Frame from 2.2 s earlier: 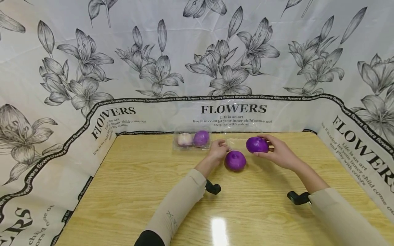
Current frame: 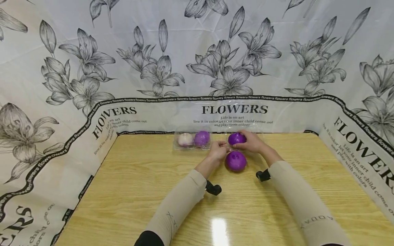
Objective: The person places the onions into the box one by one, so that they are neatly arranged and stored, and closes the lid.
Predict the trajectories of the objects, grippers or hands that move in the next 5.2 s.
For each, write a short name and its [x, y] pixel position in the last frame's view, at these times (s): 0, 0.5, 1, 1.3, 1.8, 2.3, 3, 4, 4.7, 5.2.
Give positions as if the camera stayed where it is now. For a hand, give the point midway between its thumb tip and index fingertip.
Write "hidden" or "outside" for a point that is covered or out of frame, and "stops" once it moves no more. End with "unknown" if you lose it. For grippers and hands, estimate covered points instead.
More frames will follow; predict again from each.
purple onion: [236, 161] [236, 161] [236, 161] [236, 161] [236, 161] [236, 161] [236, 161] [236, 162] [245, 158] [250, 152]
right hand: [241, 138] [240, 139] [243, 138] [247, 137] [251, 144] [250, 153] [242, 159] [241, 160] [250, 158] [256, 152]

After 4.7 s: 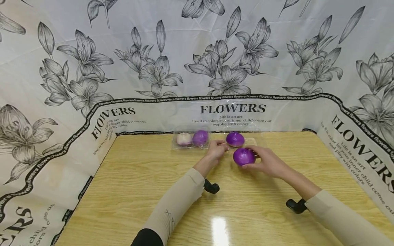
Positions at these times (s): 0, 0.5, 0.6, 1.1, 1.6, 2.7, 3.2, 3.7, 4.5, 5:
purple onion: [244, 157] [248, 151] [249, 150] [253, 143] [253, 139] stops
right hand: [249, 157] [255, 151] [255, 149] [258, 143] [258, 138] [256, 138] [256, 139] [256, 138] [266, 114] [265, 113]

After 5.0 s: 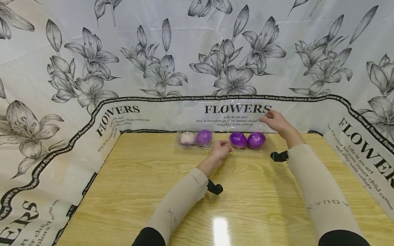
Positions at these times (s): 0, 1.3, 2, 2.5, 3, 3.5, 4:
right hand: [270, 113] [276, 119] [275, 126] [273, 133] [275, 139] [273, 143] [273, 143]

